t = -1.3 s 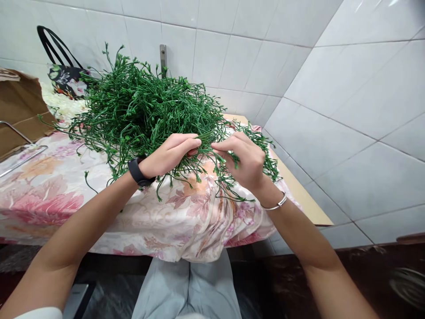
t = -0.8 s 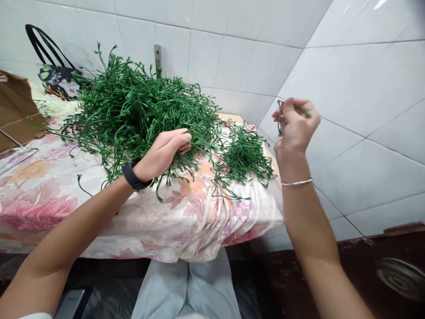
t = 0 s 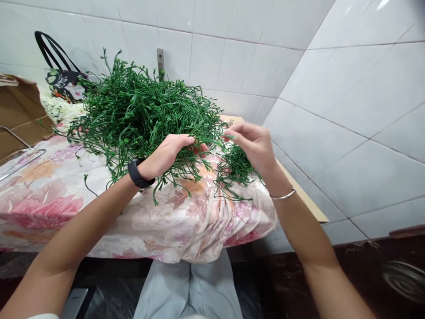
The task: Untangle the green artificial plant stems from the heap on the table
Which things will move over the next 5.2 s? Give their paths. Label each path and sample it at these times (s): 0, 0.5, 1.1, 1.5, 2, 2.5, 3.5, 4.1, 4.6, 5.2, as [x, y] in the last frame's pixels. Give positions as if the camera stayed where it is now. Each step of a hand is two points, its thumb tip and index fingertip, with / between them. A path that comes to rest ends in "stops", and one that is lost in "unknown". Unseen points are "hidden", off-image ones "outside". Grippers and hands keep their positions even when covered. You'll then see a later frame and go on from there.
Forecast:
branched green artificial plant sprig: [193, 155] [201, 153] [204, 155] [201, 154] [202, 153] [201, 150] [203, 160] stops
left hand: [195, 137]/[208, 150] [201, 143]/[216, 139] [205, 148]/[199, 157] [202, 150]/[198, 155] [203, 145]/[191, 152] [200, 147]/[193, 153] [208, 158]/[202, 161] [203, 157]/[200, 162] [204, 155]/[195, 163] [204, 149]/[196, 160]
right hand: [226, 133]/[224, 136] [208, 149]/[206, 148] [212, 147]/[212, 150] [207, 152]/[207, 152] [209, 144]/[210, 148] [222, 145]/[210, 142] [211, 156]/[211, 158] [208, 155]/[209, 159] [208, 154]/[209, 159] [206, 149]/[208, 154]

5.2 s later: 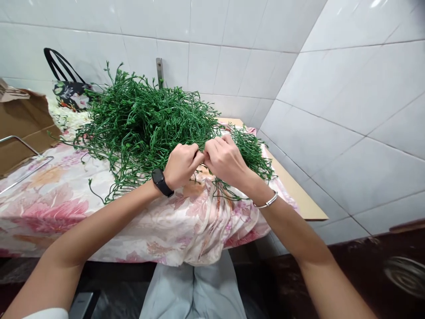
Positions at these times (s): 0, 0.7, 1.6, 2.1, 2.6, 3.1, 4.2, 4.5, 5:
branched green artificial plant sprig: [201, 163] [203, 158] [184, 153] [189, 154] [199, 161] stops
left hand: [202, 151]/[195, 161] [200, 145]/[195, 155] [189, 139]/[189, 148] [194, 142]/[198, 144] [202, 160]/[209, 150] [202, 159]/[199, 158] [204, 153]/[192, 162] [203, 148]/[192, 161] [203, 145]/[191, 158]
right hand: [204, 151]/[206, 156] [211, 141]/[211, 150] [246, 133]/[245, 131] [233, 133]/[230, 135] [204, 161]/[205, 159] [206, 161]/[210, 157] [201, 158]/[208, 166] [200, 156]/[206, 167] [199, 156]/[204, 166]

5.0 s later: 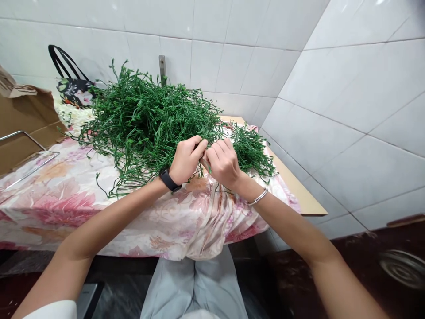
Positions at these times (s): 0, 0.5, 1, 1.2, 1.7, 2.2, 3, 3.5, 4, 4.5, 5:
branched green artificial plant sprig: [203, 158] [202, 154] [202, 157] [204, 157] [205, 158] [205, 160] [203, 157] [166, 131] [182, 130] [195, 131] hidden
thin green artificial stem: hidden hidden hidden hidden hidden hidden hidden [222, 151] [239, 125] hidden hidden
left hand: [207, 141]/[196, 154] [206, 139]/[194, 150] [204, 143]/[196, 154] [205, 145]/[200, 152] [207, 158]/[200, 162] [206, 156]/[194, 161] [208, 144]/[200, 153] [161, 108]/[158, 123] [188, 120]/[177, 131] [199, 126]/[194, 139] [190, 117]/[206, 122]
right hand: [204, 152]/[208, 162] [208, 147]/[211, 158] [204, 150]/[202, 159] [206, 150]/[206, 156] [206, 159]/[210, 163] [208, 157]/[214, 163] [204, 152]/[210, 165] [221, 149]/[223, 161] [245, 122]/[235, 125] [248, 121]/[244, 126] [243, 115]/[238, 120]

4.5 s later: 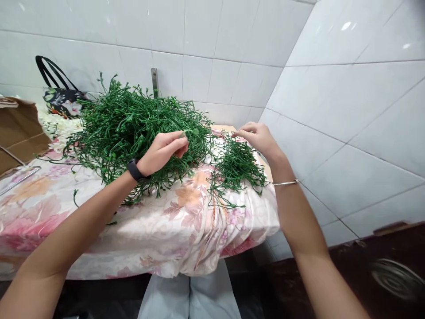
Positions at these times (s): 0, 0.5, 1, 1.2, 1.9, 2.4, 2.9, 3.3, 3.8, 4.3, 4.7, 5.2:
branched green artificial plant sprig: hidden hidden hidden [198, 157] [221, 114] [198, 154] [198, 167] [198, 167] [203, 161] [203, 162] [198, 169] [194, 172]
left hand: [188, 140]/[184, 153] [179, 131]/[196, 135] [185, 136]/[202, 132] [179, 127]/[190, 121] [165, 117]/[176, 132] [187, 146]/[185, 148] [193, 160]/[190, 157] [199, 171]/[196, 160] [195, 170]/[196, 156] [192, 160]/[192, 155] [198, 170]/[194, 171] [194, 170]/[192, 170]
right hand: [237, 132]/[233, 137] [232, 128]/[227, 133] [189, 174]/[192, 174] [206, 152]/[207, 155] [240, 124]/[228, 124] [214, 149]/[212, 147] [223, 135]/[202, 151] [199, 167]/[198, 160] [214, 142]/[208, 144] [203, 158]/[201, 156] [200, 165]/[198, 163] [197, 166]/[203, 169]

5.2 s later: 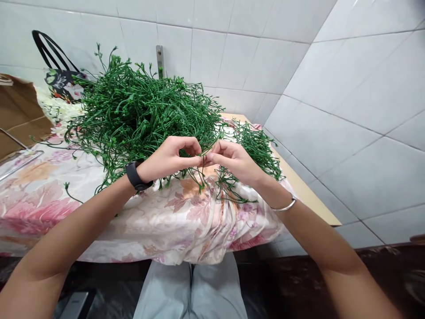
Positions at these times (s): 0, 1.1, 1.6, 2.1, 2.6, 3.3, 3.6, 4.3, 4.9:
branched green artificial plant sprig: [203, 161] [194, 169] [193, 170] [203, 165] [203, 165] [183, 177] [174, 175] [194, 168] [196, 163]
left hand: [203, 159]/[200, 160] [203, 162]/[205, 173] [205, 160]/[201, 171] [212, 156]/[210, 169] [216, 160]/[211, 169] [205, 177]/[179, 175] [199, 166]/[170, 165] [214, 149]/[204, 167] [206, 149]/[193, 160]
right hand: [207, 155]/[213, 158] [212, 160]/[213, 169] [215, 161]/[217, 166] [218, 151]/[221, 159] [213, 149]/[214, 160] [220, 171]/[222, 176] [225, 172]/[233, 179] [216, 156]/[217, 166] [208, 157]/[226, 173]

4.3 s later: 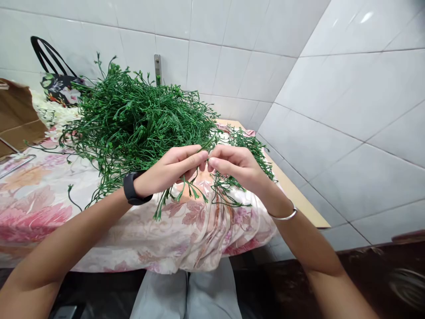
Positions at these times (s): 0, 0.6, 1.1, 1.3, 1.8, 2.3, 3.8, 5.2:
branched green artificial plant sprig: [189, 173] [192, 167] [193, 165] [194, 165] [192, 169] [189, 176] [189, 171] hidden
left hand: [208, 155]/[199, 171] [201, 154]/[189, 165] [204, 154]/[197, 161] [205, 156]/[199, 162] [205, 163]/[197, 170] [209, 156]/[199, 170] [202, 157]/[191, 163] unknown
right hand: [210, 161]/[212, 170] [203, 162]/[220, 177] [209, 154]/[201, 150] [209, 156]/[203, 155] [207, 163]/[206, 164] [209, 165]/[208, 167] [206, 161]/[202, 163] [183, 183]/[187, 193]

